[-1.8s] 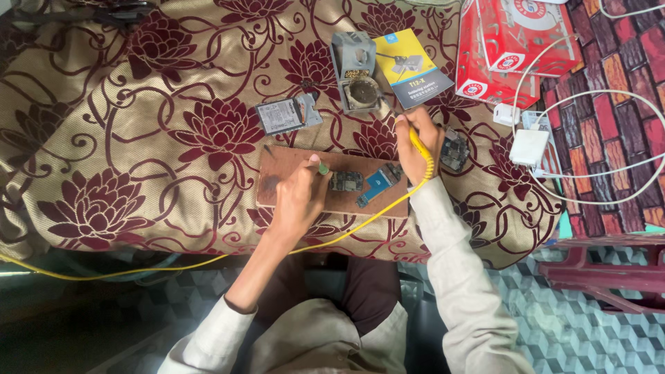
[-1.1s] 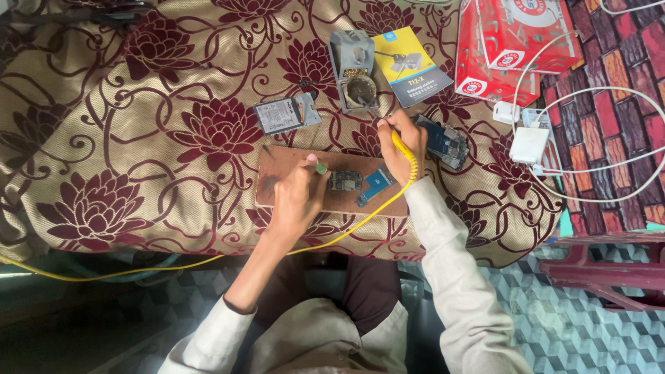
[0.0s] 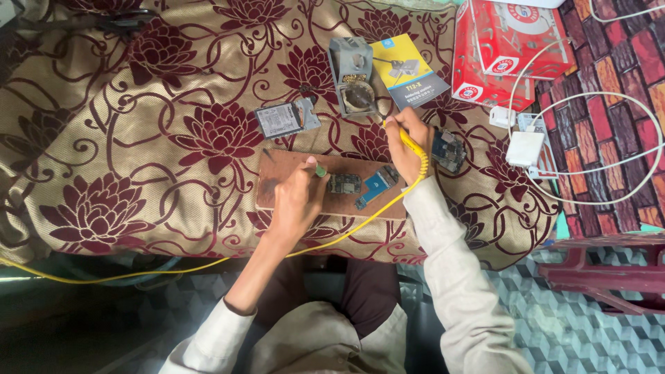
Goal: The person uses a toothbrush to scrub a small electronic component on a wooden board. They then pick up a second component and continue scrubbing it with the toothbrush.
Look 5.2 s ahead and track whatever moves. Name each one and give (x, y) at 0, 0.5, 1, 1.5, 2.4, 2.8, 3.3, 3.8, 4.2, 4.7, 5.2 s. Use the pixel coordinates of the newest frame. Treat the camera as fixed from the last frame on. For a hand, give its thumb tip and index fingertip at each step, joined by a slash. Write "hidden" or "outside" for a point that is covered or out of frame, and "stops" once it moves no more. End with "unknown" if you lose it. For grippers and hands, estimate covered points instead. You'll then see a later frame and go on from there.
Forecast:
yellow soldering iron: (403, 135) (396, 133) (410, 136) (400, 132) (407, 171) (402, 216) (395, 224) (390, 227) (387, 229) (381, 233) (364, 239)
right hand: (390, 118)/(394, 126) (384, 119)/(390, 127) (397, 119)/(398, 128) (387, 118)/(392, 123) (410, 164)/(410, 174) (406, 213)/(404, 216) (390, 219)/(390, 218) (384, 225)/(383, 222) (381, 225)/(381, 224) (375, 229)/(379, 227) (359, 239)/(362, 232)

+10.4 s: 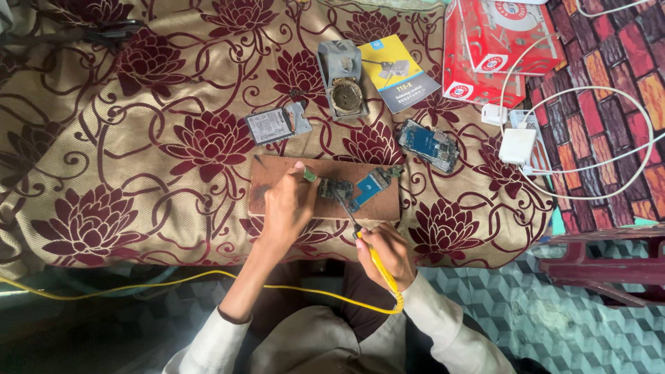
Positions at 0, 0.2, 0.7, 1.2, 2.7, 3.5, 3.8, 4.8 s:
yellow soldering iron: (364, 239) (365, 237) (367, 237) (367, 237) (375, 232) (375, 233) (378, 233) (381, 233)
right hand: (360, 240)/(363, 237) (361, 239)/(365, 235) (364, 240)/(367, 236) (364, 238)/(367, 235) (369, 233)/(373, 229) (370, 234)/(373, 230) (373, 237)/(376, 232) (378, 236)/(379, 232)

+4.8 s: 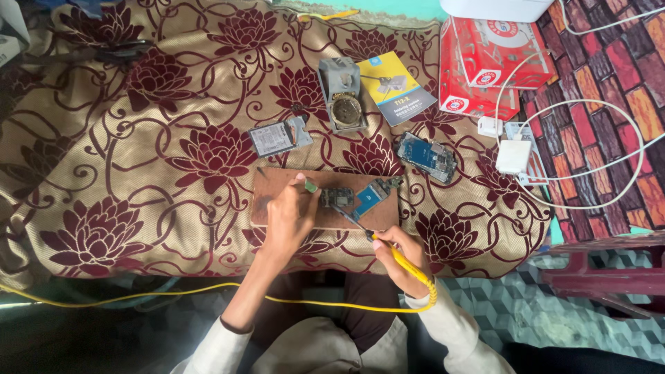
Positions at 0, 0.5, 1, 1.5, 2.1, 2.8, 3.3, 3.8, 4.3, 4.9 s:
right hand: (377, 245)/(378, 241) (381, 241)/(380, 237) (381, 242)/(381, 239) (382, 237)/(382, 233) (376, 238)/(377, 233) (377, 237)/(378, 231) (377, 235)/(379, 230) (377, 235)/(380, 231) (378, 236)/(380, 229) (382, 235)/(382, 223)

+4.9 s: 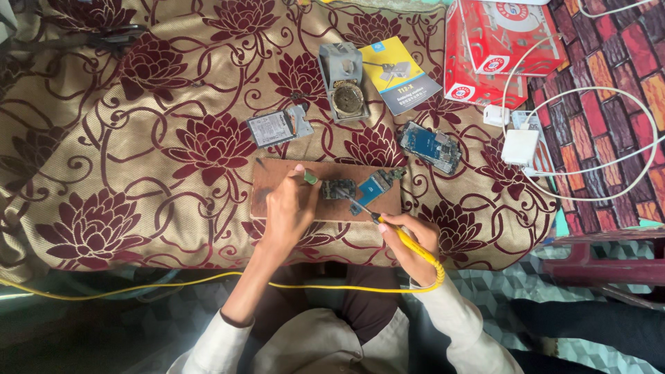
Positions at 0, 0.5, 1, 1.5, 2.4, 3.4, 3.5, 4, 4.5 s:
yellow soldering iron: (389, 224) (387, 225) (387, 224) (387, 224) (388, 224) (359, 243) (357, 244) (374, 242) (376, 238)
right hand: (383, 229)/(383, 218) (381, 229)/(383, 220) (382, 227)/(383, 219) (382, 228)/(383, 220) (382, 227)/(384, 220) (355, 246)/(358, 234) (352, 246)/(356, 235) (365, 241)/(372, 232) (370, 242)/(378, 238)

